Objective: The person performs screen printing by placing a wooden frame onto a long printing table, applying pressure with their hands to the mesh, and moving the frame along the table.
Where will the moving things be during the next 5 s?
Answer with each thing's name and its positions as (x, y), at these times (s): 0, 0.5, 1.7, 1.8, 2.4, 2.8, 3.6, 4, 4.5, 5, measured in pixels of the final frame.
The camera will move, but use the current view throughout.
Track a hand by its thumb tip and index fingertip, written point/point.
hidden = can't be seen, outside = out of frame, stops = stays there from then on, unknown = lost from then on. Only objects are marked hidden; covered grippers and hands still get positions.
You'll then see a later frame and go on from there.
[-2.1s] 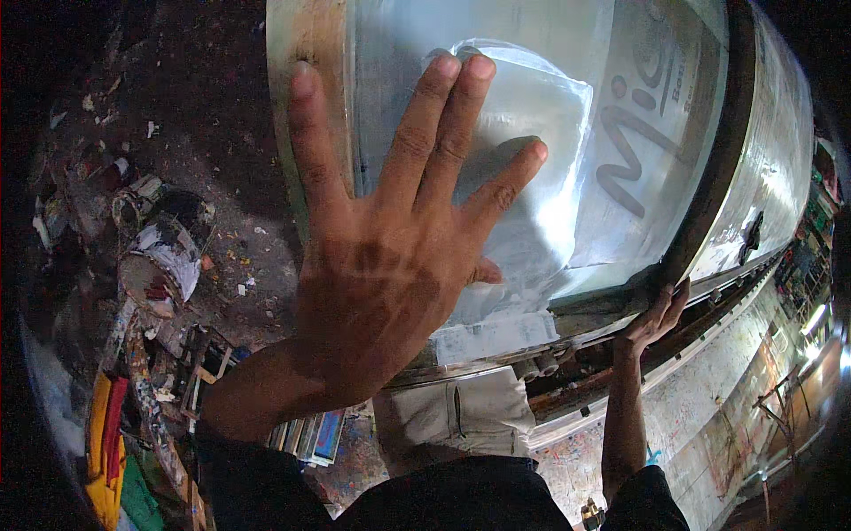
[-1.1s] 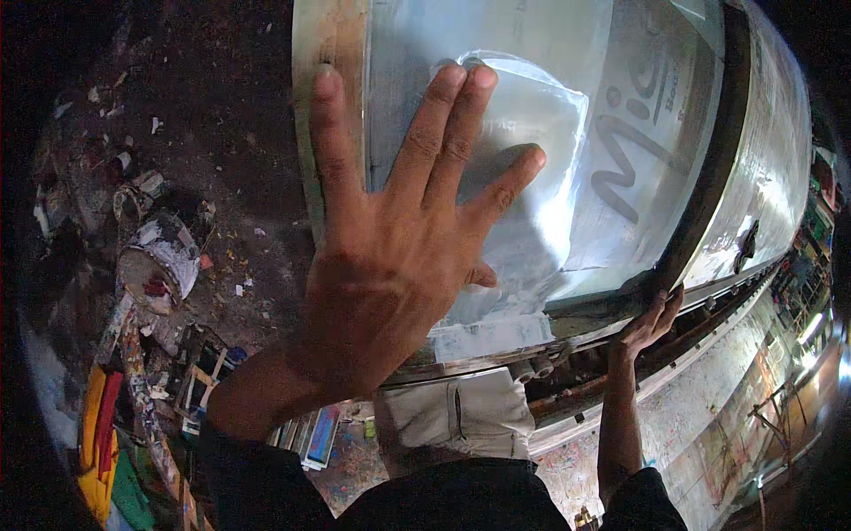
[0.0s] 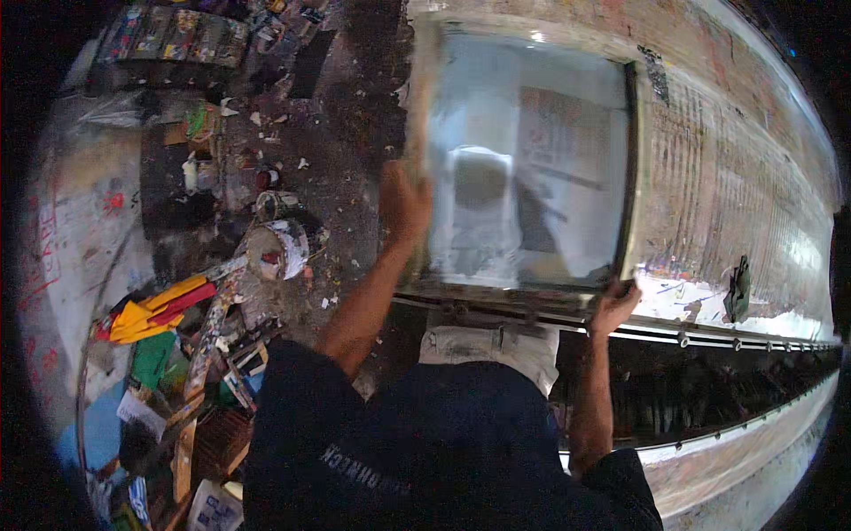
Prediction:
wooden screen printing frame: (528, 159) (654, 168) stops
clear plastic sheet: hidden (477, 152) (462, 165) stops
left hand: (425, 178)/(404, 165) (586, 175)/(566, 163) (416, 193)/(398, 192) (414, 190)/(393, 191) (415, 165)/(399, 167) (410, 167)/(398, 169) (414, 168)/(398, 171) (413, 167)/(397, 167) (414, 168)/(394, 165) (422, 180)/(434, 166)
right hand: (618, 280)/(629, 280) (704, 270)/(710, 272) (490, 214)/(529, 211) (483, 216)/(521, 215) (489, 218)/(508, 228) (492, 216)/(507, 229) (487, 218)/(504, 227) (484, 218)/(503, 226) (481, 219)/(503, 225) (477, 228)/(501, 212)

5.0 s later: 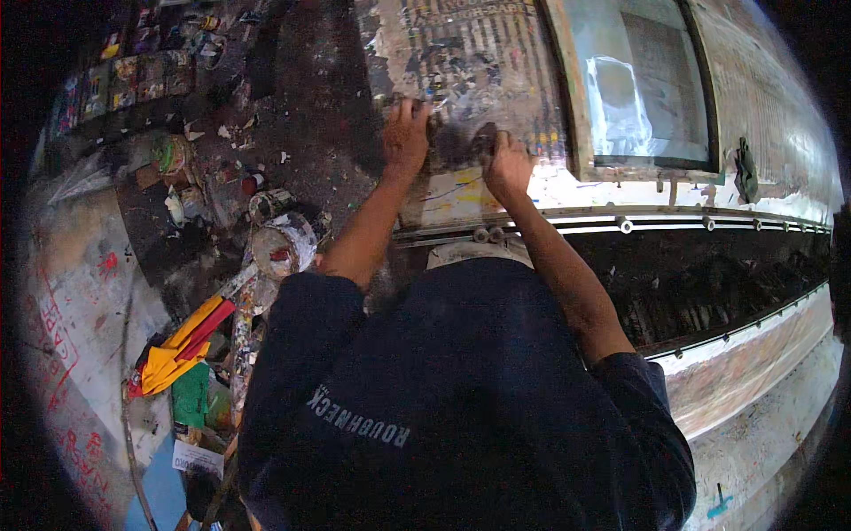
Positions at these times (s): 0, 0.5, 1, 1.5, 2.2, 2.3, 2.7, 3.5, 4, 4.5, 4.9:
wooden screen printing frame: (642, 73) (642, 72) (519, 76) (472, 106) (472, 108) (473, 108) (475, 109) (548, 80) (661, 76) (661, 68) (661, 68)
left hand: (416, 122)/(425, 105) (578, 96)/(545, 86) (420, 119)/(400, 117) (399, 151)/(376, 146) (447, 173)/(443, 126) (448, 176)/(444, 127) (452, 174)/(444, 128) (461, 114)/(438, 97) (596, 83)/(580, 66) (405, 129)/(371, 137) (411, 132)/(380, 138)
right hand: (484, 155)/(504, 133) (709, 154)/(732, 160) (621, 173)/(632, 176) (600, 189)/(612, 190) (612, 201)/(625, 200) (614, 202)/(629, 202) (613, 201)/(629, 203) (661, 180)/(670, 179) (725, 160)/(729, 160) (526, 147)/(541, 139) (514, 142)/(547, 137)

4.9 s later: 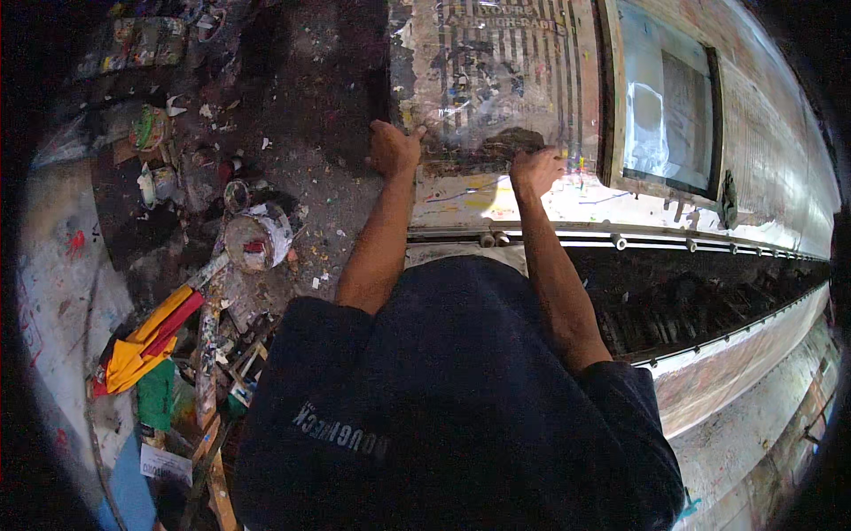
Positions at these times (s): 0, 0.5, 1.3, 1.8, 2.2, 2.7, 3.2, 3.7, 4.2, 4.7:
wooden screen printing frame: (669, 98) (669, 98) (669, 98) (669, 98) (669, 98) (669, 98) (665, 107) (517, 85) (492, 113) (490, 116)
left hand: (421, 130)/(386, 132) (425, 134)/(403, 140) (424, 136)/(405, 141) (424, 137)/(400, 134) (422, 133)/(448, 110) (435, 125)/(438, 108) (614, 121)/(596, 97) (421, 127)/(402, 122) (406, 155)/(388, 146) (468, 164)/(461, 123)
right hand: (521, 153)/(554, 152) (497, 152)/(529, 154) (501, 153)/(516, 159) (500, 154)/(514, 157) (499, 154)/(534, 147) (544, 174)/(550, 157) (707, 186)/(718, 193) (603, 203)/(616, 206) (597, 207)/(610, 210) (602, 213)/(617, 218)

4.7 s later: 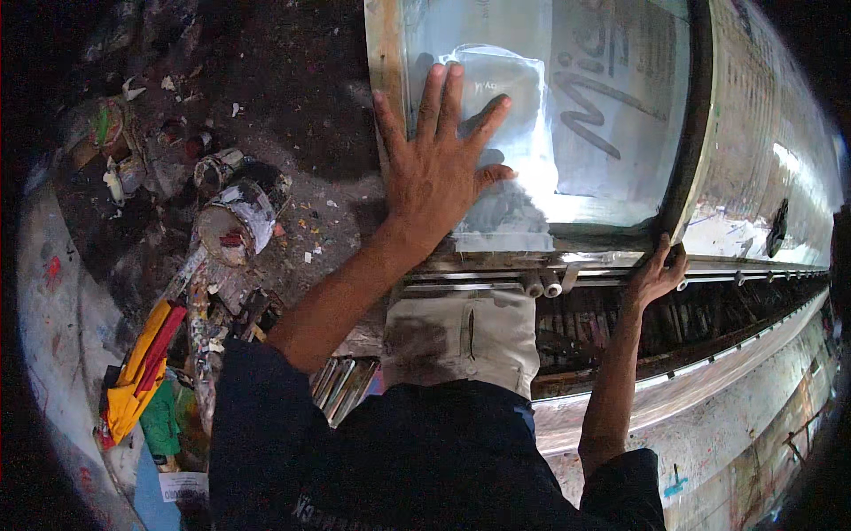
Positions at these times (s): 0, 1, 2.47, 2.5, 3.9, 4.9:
wooden screen printing frame: (548, 93) (556, 93) (748, 106) stops
clear plastic sheet: hidden hidden (516, 58) (513, 56) (502, 75) (541, 25)
left hand: (514, 172)/(506, 104) (456, 138)/(413, 96) (401, 68)/(374, 70) (406, 67)/(382, 69) (407, 73)/(393, 74) (508, 105)/(468, 62)
right hand: (666, 239)/(677, 242) (662, 238)/(677, 239) (571, 102)/(597, 89) (565, 98)/(596, 88) (567, 96)/(584, 97) outside

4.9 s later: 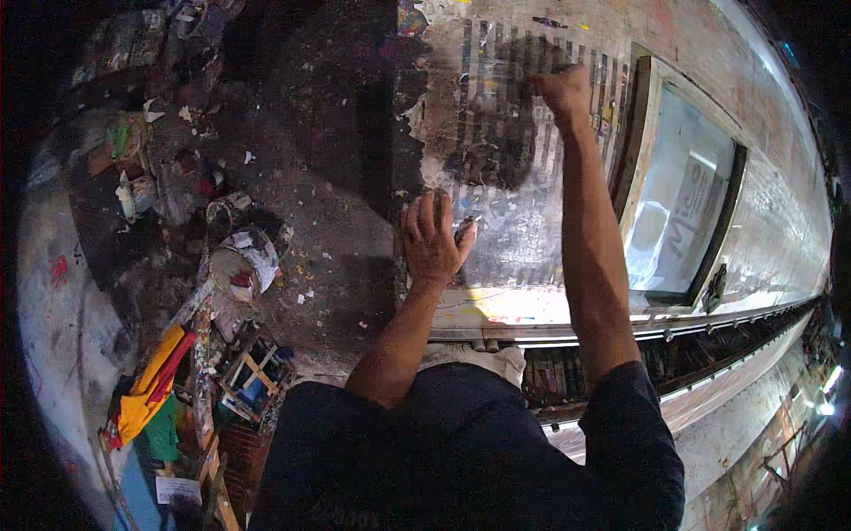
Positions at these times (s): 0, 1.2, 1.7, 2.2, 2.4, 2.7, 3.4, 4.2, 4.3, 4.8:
wooden screen printing frame: (683, 196) (683, 196) (667, 187) (533, 196) (510, 207) (506, 215) (499, 221) (500, 221) (506, 214) (670, 196)
clear plastic sheet: (503, 166) (505, 211) (525, 236) stops
left hand: (472, 227)/(447, 198) (465, 204)/(444, 181) (613, 212)/(596, 184) (421, 209)/(393, 196) (405, 223)/(381, 213) (408, 229)/(387, 217) (466, 279)/(469, 231) (408, 240)/(379, 226) (406, 235)/(380, 222) (622, 229)/(608, 211)
right hand: (536, 71)/(547, 73) (659, 241)/(668, 230) (692, 261)/(694, 264) (617, 277)/(621, 273) (597, 290)/(606, 286) (597, 292)/(606, 287) (600, 301)/(615, 300) (598, 301)/(612, 298) (596, 297)/(608, 294) (695, 274)/(702, 272)

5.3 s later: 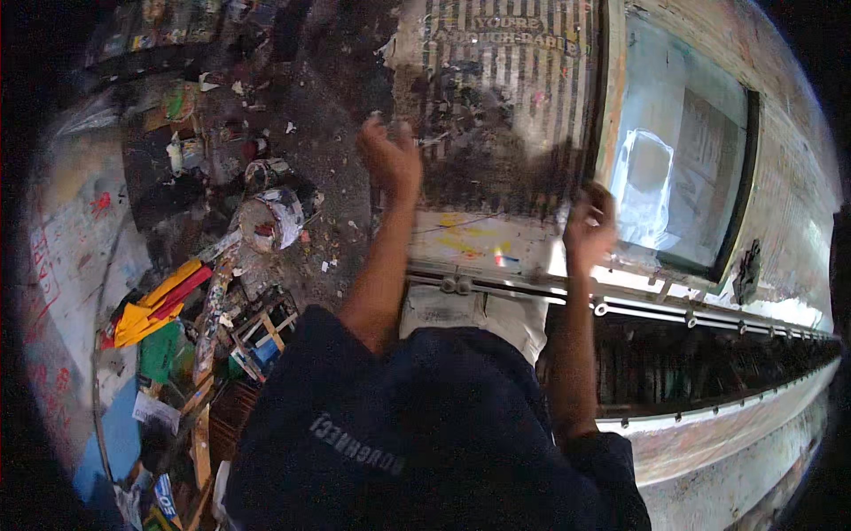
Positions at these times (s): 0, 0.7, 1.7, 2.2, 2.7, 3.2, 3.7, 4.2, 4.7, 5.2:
wooden screen printing frame: (681, 149) (681, 149) (681, 149) (681, 149) (681, 149) (681, 149) (681, 149) (678, 144) (614, 121) (489, 130)
clear plastic sheet: (472, 133) (434, 137) (440, 137) (430, 118) (420, 91) (442, 119) (452, 108) (461, 121) hidden hidden
left hand: (406, 126)/(382, 123) (397, 131)/(383, 134) (396, 132)/(386, 135) (397, 72)/(385, 68) (377, 21)/(366, 23) (375, 38)/(361, 31) (448, 42)/(448, 23) (598, 177)/(577, 158) (517, 156)/(487, 135) (382, 170)/(364, 161)
right hand: (581, 199)/(590, 186) (505, 149)/(521, 152) (501, 152)/(525, 149) (473, 177)/(473, 151) (469, 179)/(470, 154) (467, 179)/(469, 154) (469, 175)/(469, 152) (688, 227)/(710, 224) (672, 255)/(684, 255) (587, 253)/(603, 254)

